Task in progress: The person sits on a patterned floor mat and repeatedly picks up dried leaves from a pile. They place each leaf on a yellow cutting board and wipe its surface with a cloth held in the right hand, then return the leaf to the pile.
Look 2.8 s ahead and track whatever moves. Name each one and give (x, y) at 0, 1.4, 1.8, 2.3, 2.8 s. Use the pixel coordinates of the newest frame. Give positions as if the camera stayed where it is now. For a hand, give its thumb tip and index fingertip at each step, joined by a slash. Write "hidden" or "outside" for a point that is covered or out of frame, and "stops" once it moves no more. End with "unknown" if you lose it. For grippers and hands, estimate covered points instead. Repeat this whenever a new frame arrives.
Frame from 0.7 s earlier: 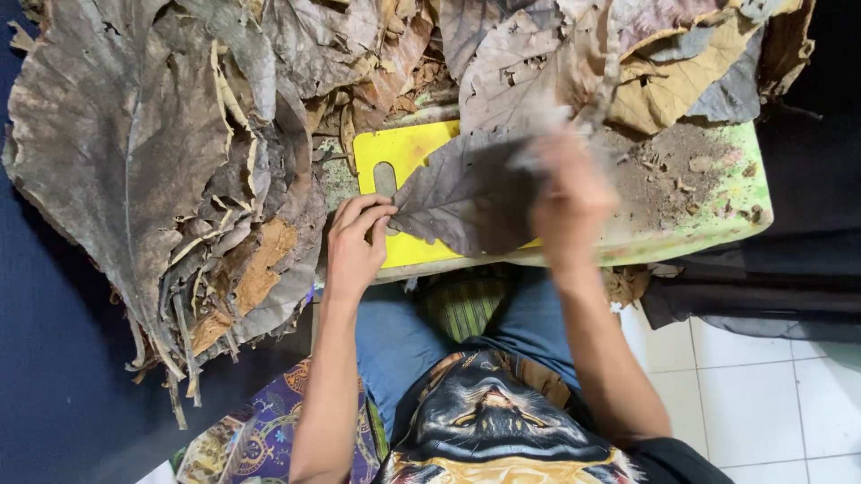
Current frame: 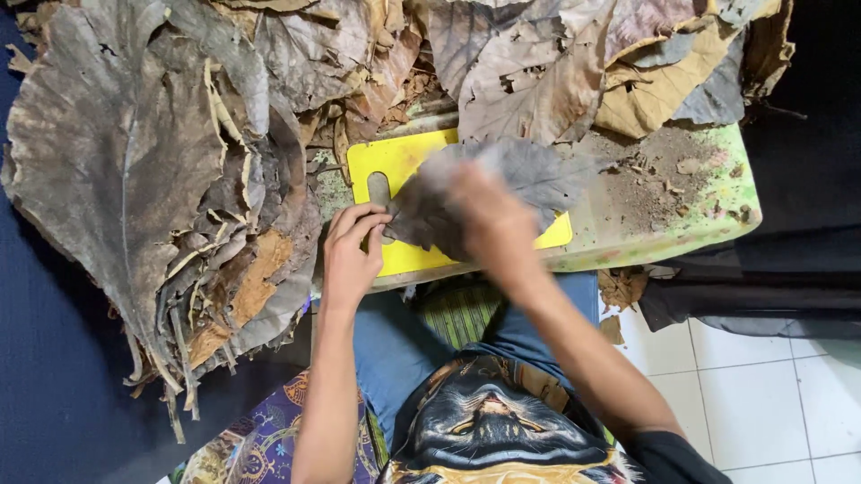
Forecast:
small gray cloth: (457, 172) (579, 147) (597, 139) (549, 154) (496, 188)
left hand: (378, 226)/(390, 220) (359, 220)/(373, 212) (369, 217)/(378, 201) (375, 228)/(386, 218) (376, 224)/(381, 219)
right hand: (477, 199)/(448, 184) (600, 178)/(586, 157) (612, 174)/(608, 149) (564, 191)/(550, 216) (532, 210)/(510, 191)

